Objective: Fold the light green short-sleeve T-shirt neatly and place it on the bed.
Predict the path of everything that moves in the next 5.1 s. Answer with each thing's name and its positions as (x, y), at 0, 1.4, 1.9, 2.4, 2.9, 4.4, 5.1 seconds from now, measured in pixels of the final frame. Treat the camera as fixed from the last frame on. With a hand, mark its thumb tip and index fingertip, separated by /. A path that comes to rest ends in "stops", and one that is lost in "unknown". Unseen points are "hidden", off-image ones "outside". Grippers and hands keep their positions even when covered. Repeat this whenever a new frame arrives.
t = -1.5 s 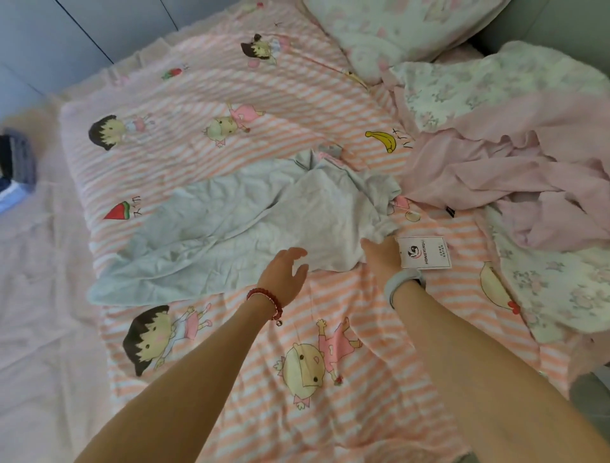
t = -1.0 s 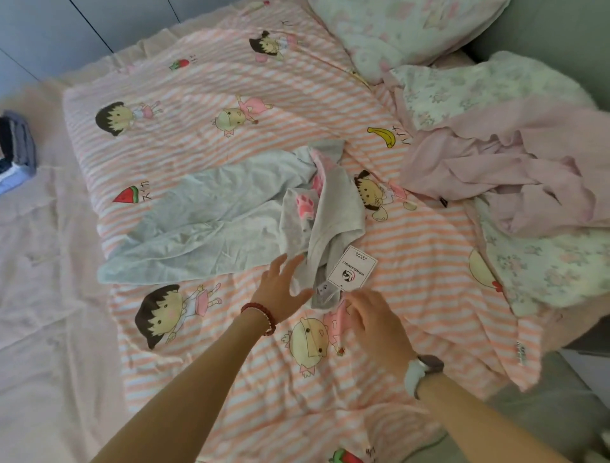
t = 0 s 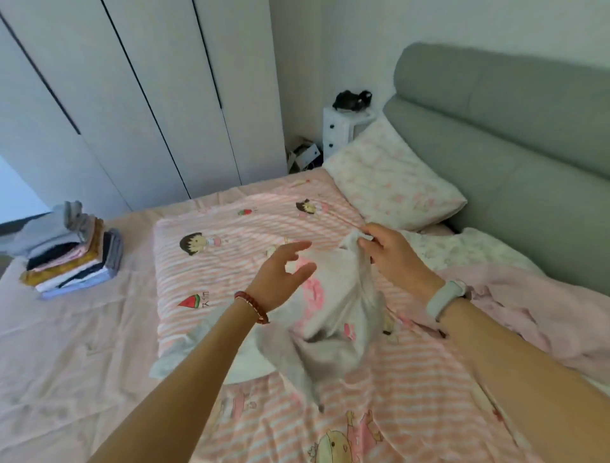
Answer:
light green short-sleeve T-shirt: (310, 320) (145, 348) outside hidden hidden outside (275, 387)
left hand: (312, 262)/(311, 241) outside unknown
right hand: (359, 239)/(350, 239) (347, 94)/(340, 65) unknown

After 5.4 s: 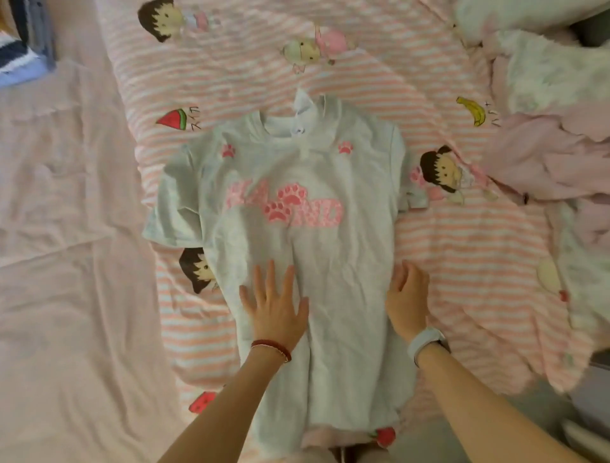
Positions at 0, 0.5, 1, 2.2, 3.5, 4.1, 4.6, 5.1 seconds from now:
light green short-sleeve T-shirt: (300, 263) (319, 268) (324, 270) (355, 285) (338, 300) (327, 294) (333, 283) (354, 253)
left hand: (307, 299)/(292, 273) (362, 338)/(344, 304) (375, 345)/(364, 321) (299, 366)/(276, 343) (255, 455)/(249, 415) (279, 345)/(277, 314) (324, 226)/(324, 223) (408, 151)/(398, 137)
right hand: (398, 273)/(399, 264) (464, 323)/(452, 323) (410, 360)/(420, 354) (397, 384)/(392, 347) (353, 444)/(345, 423) (317, 344)/(306, 317) (419, 220)/(412, 210) (457, 160)/(453, 172)

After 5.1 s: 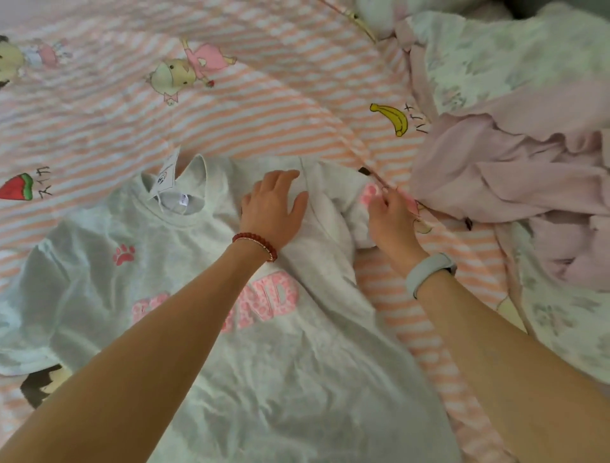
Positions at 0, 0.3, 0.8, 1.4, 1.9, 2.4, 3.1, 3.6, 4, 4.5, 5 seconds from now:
light green short-sleeve T-shirt: (253, 339) (265, 315) (262, 317) (244, 346) (246, 341) (239, 326) (212, 355) (183, 366) (141, 391) (158, 386) (147, 376)
left hand: (305, 190)/(295, 170) (369, 211)/(358, 174) (332, 199)/(327, 174) (252, 215)/(238, 225) (276, 169)/(261, 164) (270, 174)/(258, 152) outside outside outside (18, 391)/(15, 421) (15, 398)/(1, 422)
right hand: (372, 191)/(369, 206) (436, 145)/(450, 121) (431, 154)/(427, 167) (297, 287)/(294, 261) (318, 238)/(322, 214) (293, 258)/(297, 224) (109, 372)/(127, 320) (106, 345)/(107, 318) (72, 360)/(67, 325) (25, 323)/(28, 309) outside/(3, 314)

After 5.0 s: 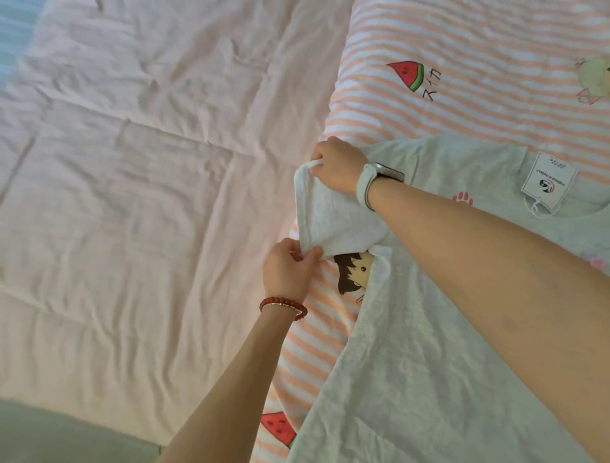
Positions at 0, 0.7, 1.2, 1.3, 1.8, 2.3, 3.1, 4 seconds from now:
light green short-sleeve T-shirt: (467, 329) (499, 330) (505, 361) (508, 360) (528, 352) (504, 340) (545, 353) outside
left hand: (318, 245)/(305, 256) (374, 202)/(376, 187) (450, 225)/(453, 211) (445, 206)/(452, 193) (458, 147)/(449, 144) (497, 253)/(483, 215) (540, 180)/(511, 180) (461, 403)/(431, 391)
right hand: (316, 163)/(318, 163) (463, 202)/(454, 190) (530, 272)/(525, 260) (529, 271)/(521, 255) (477, 286)/(484, 298) (582, 280)/(573, 251) outside outside

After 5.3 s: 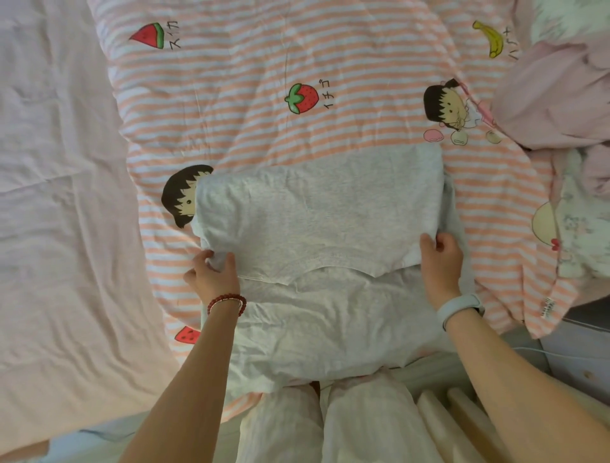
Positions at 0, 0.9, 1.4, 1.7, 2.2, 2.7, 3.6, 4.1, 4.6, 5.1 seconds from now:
light green short-sleeve T-shirt: (329, 267) (329, 276) (332, 271) (335, 271) (333, 266) (326, 194) (321, 224) (322, 223) (316, 225) (317, 224)
left hand: (231, 253)/(214, 251) (230, 279)/(210, 274) (309, 210)/(300, 179) (269, 201)/(259, 174) (239, 177)/(236, 172) (206, 124)/(202, 118) (311, 242)/(308, 211) (302, 222)/(286, 189) (379, 241)/(369, 213) (345, 221)/(346, 208)
right hand: (424, 236)/(425, 245) (438, 263)/(442, 264) (337, 203)/(330, 178) (391, 184)/(391, 158) (406, 156)/(406, 142) (448, 115)/(446, 109) (328, 247)/(329, 218) (432, 207)/(448, 182) (441, 230)/(447, 220) (433, 210)/(425, 185)

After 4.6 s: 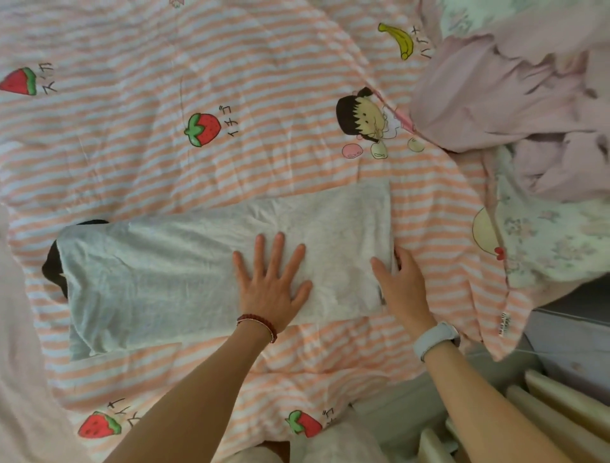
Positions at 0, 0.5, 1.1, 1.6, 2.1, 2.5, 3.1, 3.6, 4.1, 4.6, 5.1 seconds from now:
light green short-sleeve T-shirt: (234, 270) (202, 285) (135, 289) (146, 287) (159, 284) (160, 284) (175, 460) outside outside outside outside
left hand: (308, 277)/(297, 244) (261, 264)/(264, 246) (31, 329)/(52, 327) (138, 280)/(138, 246) (152, 268)/(143, 228) (97, 280)/(93, 282) outside/(92, 457) outside outside outside outside
right hand: (373, 255)/(382, 242) (336, 248)/(322, 221) (58, 313)/(66, 281) (172, 285)/(172, 247) (170, 284)/(182, 243) (211, 269)/(226, 256) (226, 421)/(230, 392) outside outside outside outside

